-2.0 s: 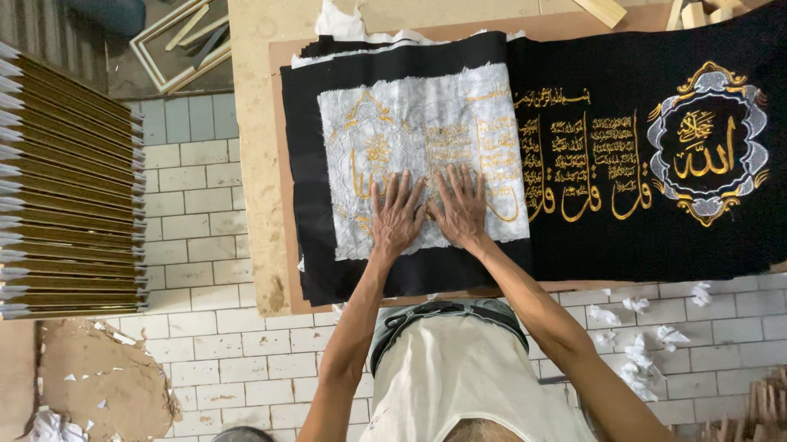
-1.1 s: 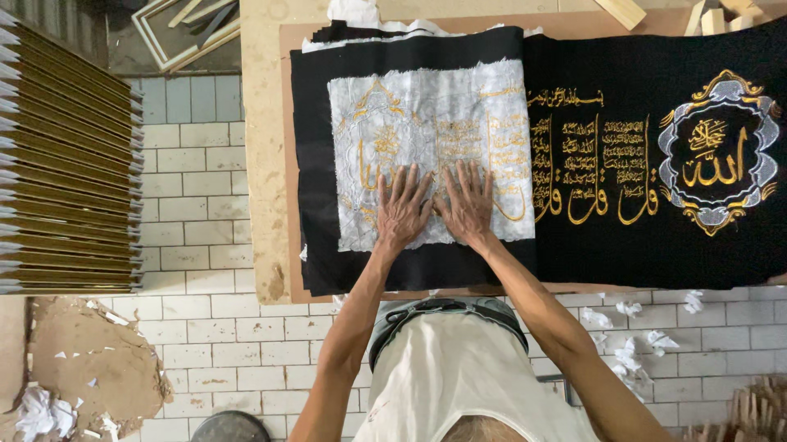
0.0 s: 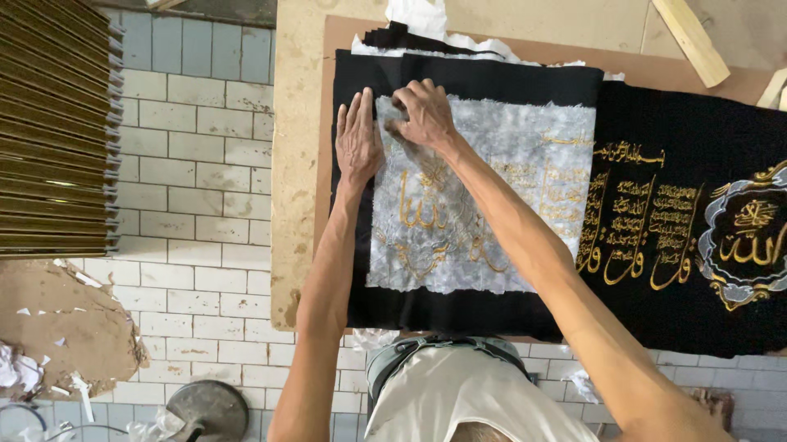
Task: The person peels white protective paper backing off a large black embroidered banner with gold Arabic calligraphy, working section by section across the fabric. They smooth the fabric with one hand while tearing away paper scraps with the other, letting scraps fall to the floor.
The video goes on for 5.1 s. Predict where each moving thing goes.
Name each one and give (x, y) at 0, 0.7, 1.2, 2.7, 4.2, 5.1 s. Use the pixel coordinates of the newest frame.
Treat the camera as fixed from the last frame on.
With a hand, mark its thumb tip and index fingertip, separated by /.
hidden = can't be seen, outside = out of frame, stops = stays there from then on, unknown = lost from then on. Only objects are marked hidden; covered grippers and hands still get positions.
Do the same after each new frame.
torn white backing paper wad: hidden (384, 104) (388, 139) (477, 82) (525, 112) (546, 109)
left hand: (373, 120)/(366, 84) (369, 114)/(364, 79) (363, 109)/(361, 77) (434, 128)/(415, 72) (431, 130)/(416, 79) (431, 128)/(426, 85)
right hand: (387, 122)/(394, 102) (387, 100)/(395, 102) (392, 142)/(386, 121) (429, 106)/(436, 103) (436, 108)/(434, 101) (515, 110)/(541, 118)

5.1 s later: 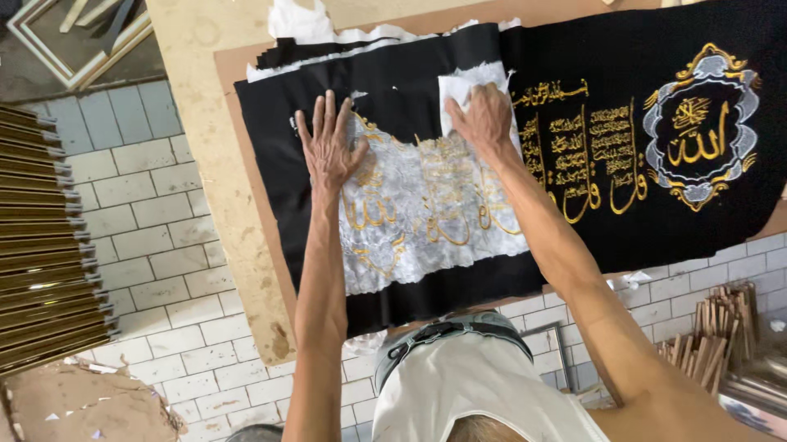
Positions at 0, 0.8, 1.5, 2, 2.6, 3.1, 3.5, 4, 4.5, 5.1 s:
torn white backing paper wad: (467, 88) (596, 39) (530, 68) (510, 95) (544, 94) (555, 93) (522, 157) (479, 234) (365, 197) (402, 262)
left hand: (364, 137)/(345, 97) (420, 145)/(394, 105) (423, 126)/(425, 122) (418, 125)/(405, 108) (443, 139)/(400, 103) (441, 139)/(400, 104) (406, 207)/(370, 176) (367, 274)/(332, 256) (311, 177)/(293, 149) (320, 222)/(314, 197)
right hand: (438, 98)/(466, 98) (591, 29)/(606, 8) (531, 40)/(532, 42) (476, 90)/(466, 85) (534, 61)/(541, 62) (551, 45)/(554, 48) (535, 116)/(527, 120) (458, 216)/(474, 214) (330, 177)/(311, 147) (370, 247)/(360, 230)

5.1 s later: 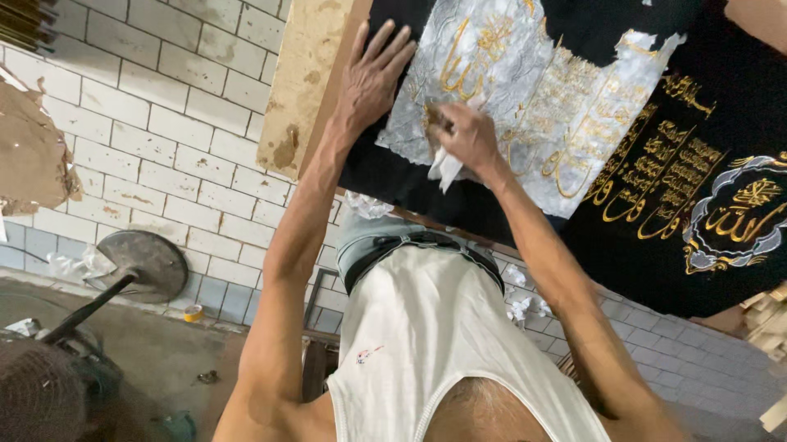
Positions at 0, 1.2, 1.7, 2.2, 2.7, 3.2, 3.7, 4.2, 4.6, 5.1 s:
torn white backing paper wad: (448, 160) (432, 159) (449, 152) (471, 173) (437, 154) (427, 162) (439, 165) (456, 180) (447, 183) (457, 172)
left hand: (408, 61)/(425, 28) (406, 166)/(390, 83) (404, 166)/(394, 89) (403, 165)/(389, 86) (409, 165)/(395, 83) (411, 166)/(398, 84) (409, 141)/(405, 95) (407, 131)/(408, 110) (391, 130)/(397, 116) (404, 145)/(400, 138)
right hand: (428, 125)/(432, 101) (404, 137)/(405, 109) (414, 114)/(410, 98) (440, 146)/(441, 138) (413, 119)/(424, 115) (403, 122)/(413, 123) (419, 130)/(413, 104) (434, 144)/(430, 138) (415, 163)/(416, 151) (430, 136)/(425, 113)

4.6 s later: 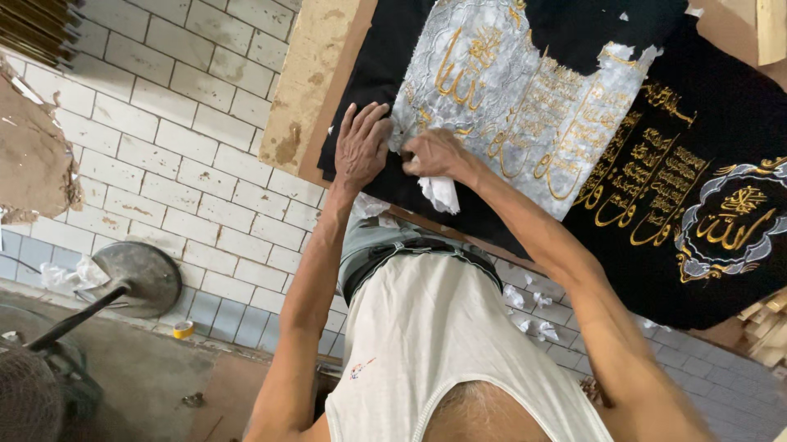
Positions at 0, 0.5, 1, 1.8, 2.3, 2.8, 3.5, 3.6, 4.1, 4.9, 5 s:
torn white backing paper wad: (439, 189) (449, 177) (431, 179) (426, 162) (439, 173) (438, 160) (444, 111) (473, 102) (445, 181) (449, 188) (459, 185)
left hand: (385, 134)/(391, 120) (397, 150)/(393, 143) (402, 157)/(387, 103) (404, 156)/(390, 108) (405, 156)/(397, 119) (410, 172)/(397, 101) (415, 180)/(393, 97) (412, 176)/(397, 106) (395, 158)/(391, 123) (403, 171)/(404, 118) (402, 172)/(403, 119)
right hand: (408, 170)/(410, 159) (423, 142)/(418, 120) (403, 147)/(406, 125) (404, 118)/(404, 120) (404, 138)/(413, 133) (411, 119)/(430, 113) (452, 38)/(455, 67) (481, 40)/(482, 45) (400, 158)/(411, 145) (411, 163)/(419, 157) (430, 163)/(436, 160)

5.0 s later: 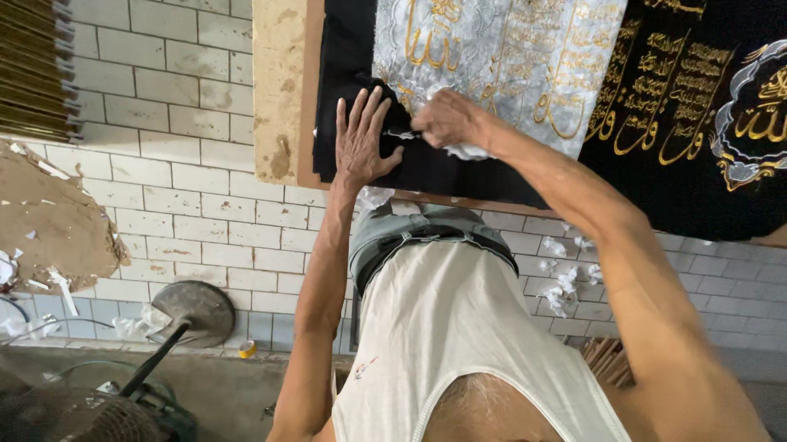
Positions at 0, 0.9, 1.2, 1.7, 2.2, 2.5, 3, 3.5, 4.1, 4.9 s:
torn white backing paper wad: (462, 147) (450, 134) (523, 128) (458, 126) (497, 146) (481, 156) (568, 166) (531, 141) (605, 183) (507, 192)
left hand: (401, 150)/(388, 96) (426, 123)/(430, 110) (427, 128)/(437, 105) (437, 126)/(445, 103) (433, 135)/(449, 97) (456, 146)/(474, 106) (457, 145)/(476, 104) (490, 154)/(512, 113) (484, 154)/(505, 115) (489, 171)/(512, 123)
right hand: (428, 133)/(433, 129) (422, 133)/(445, 123) (507, 125)/(513, 123) (438, 131)/(450, 127) (488, 128)/(518, 108) (479, 123)/(491, 125) (602, 139)/(607, 132) (515, 132)/(518, 129) (633, 164)/(634, 170) (495, 164)/(508, 162)

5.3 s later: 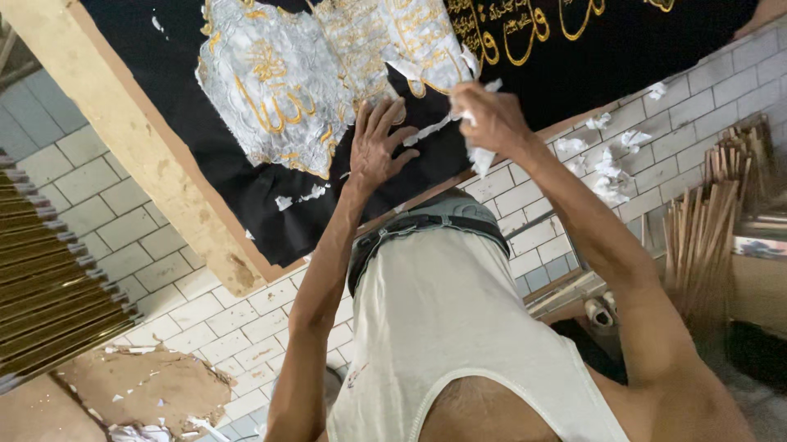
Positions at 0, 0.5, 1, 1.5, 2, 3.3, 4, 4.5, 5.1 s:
torn white backing paper wad: (480, 140) (495, 117) (488, 119) (497, 104) (460, 113) outside hidden hidden hidden
small white paper scrap: hidden hidden hidden hidden hidden hidden (461, 79) (485, 114) hidden
left hand: (417, 154)/(415, 127) (412, 155)/(407, 119) (410, 158)/(406, 120) (412, 159)/(407, 117) (477, 170)/(473, 120) (398, 108)/(371, 58) (447, 106)/(438, 60) (440, 94)/(436, 54) (434, 94)/(429, 52)
right hand: (460, 116)/(456, 103) (488, 81)/(496, 88) (454, 97)/(489, 91) (482, 75)/(476, 77) (476, 82)/(474, 77) outside (462, 79)/(457, 80) (488, 115)/(493, 119) (479, 111)/(478, 106)

